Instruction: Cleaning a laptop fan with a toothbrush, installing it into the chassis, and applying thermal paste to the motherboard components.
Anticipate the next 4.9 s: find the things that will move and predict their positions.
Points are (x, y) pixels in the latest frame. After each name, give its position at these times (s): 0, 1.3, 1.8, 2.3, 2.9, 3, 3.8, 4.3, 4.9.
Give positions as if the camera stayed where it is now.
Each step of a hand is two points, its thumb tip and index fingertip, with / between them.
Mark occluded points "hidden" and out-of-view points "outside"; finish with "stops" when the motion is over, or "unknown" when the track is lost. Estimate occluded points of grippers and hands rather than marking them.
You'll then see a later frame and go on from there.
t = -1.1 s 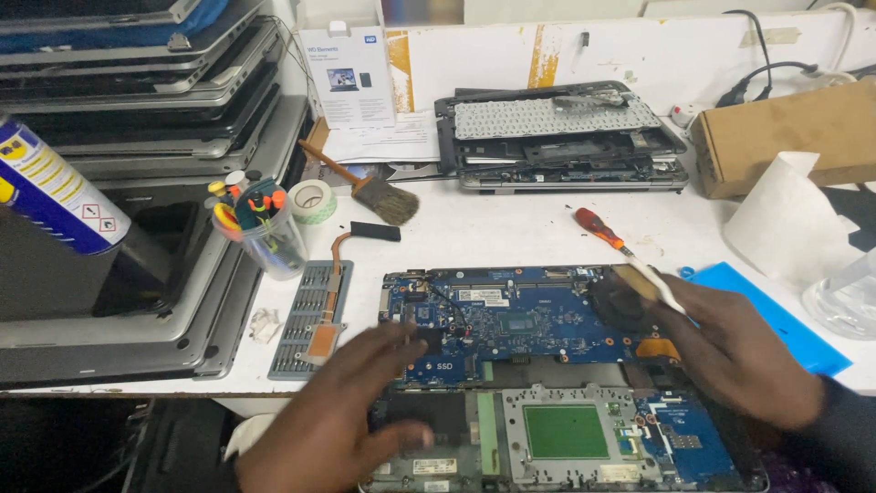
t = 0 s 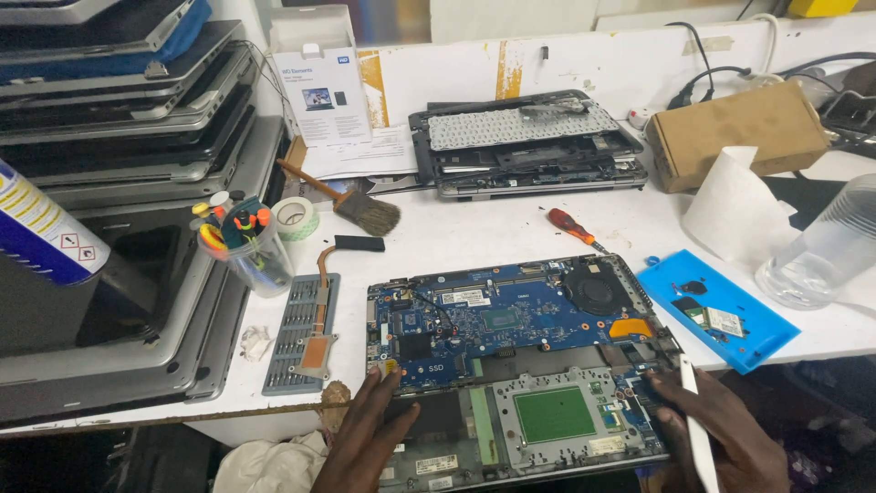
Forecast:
white toothbrush: (695, 418) (712, 437) (723, 435) (726, 444) (707, 392) (705, 394) (650, 422) (665, 446) (592, 366)
copper heatsink with heat pipe: (323, 299) (323, 299) (323, 299) (323, 299) (323, 299) (323, 299) (320, 291) (314, 287) (343, 338)
right hand: (665, 417)/(659, 383) (678, 463)/(670, 425) (688, 461)/(677, 426) (691, 467)/(681, 428) (689, 408)/(669, 376) (687, 401)/(664, 371) (624, 423)/(601, 388) (630, 429)/(595, 397) (598, 381)/(581, 359)

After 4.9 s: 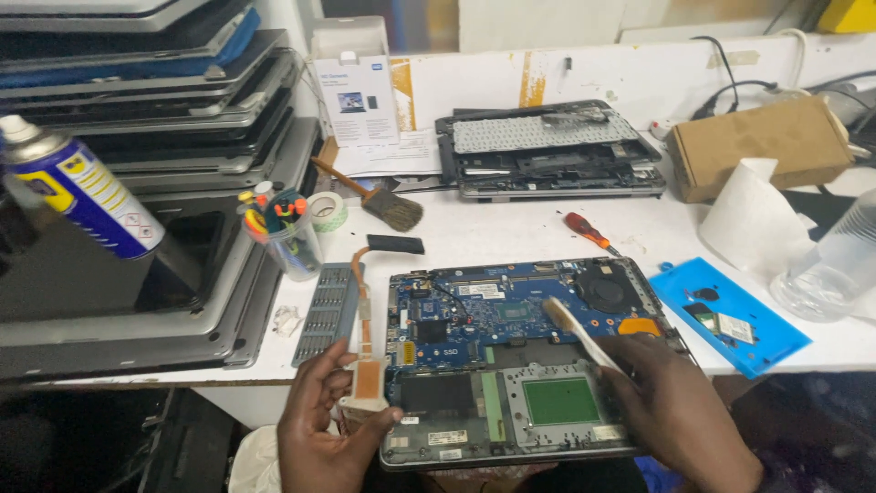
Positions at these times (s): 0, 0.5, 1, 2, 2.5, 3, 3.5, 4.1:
thermal paste syringe: (271, 205) (271, 205) (271, 205) (278, 161) (496, 232) (550, 253) (576, 253) (554, 276)
left hand: (397, 404)/(341, 343) (389, 377)/(357, 334) (284, 310)/(261, 266) (279, 218)/(197, 160) (461, 259)/(472, 243) (532, 278)/(530, 253) (608, 449)/(585, 339) (533, 444)/(526, 369)
right hand: (602, 369)/(587, 349) (460, 289)/(453, 260) (278, 195)/(264, 179) (286, 109)/(290, 122) (531, 177)/(519, 188) (576, 246)/(567, 238) (606, 239)/(621, 243) (562, 254)/(574, 267)

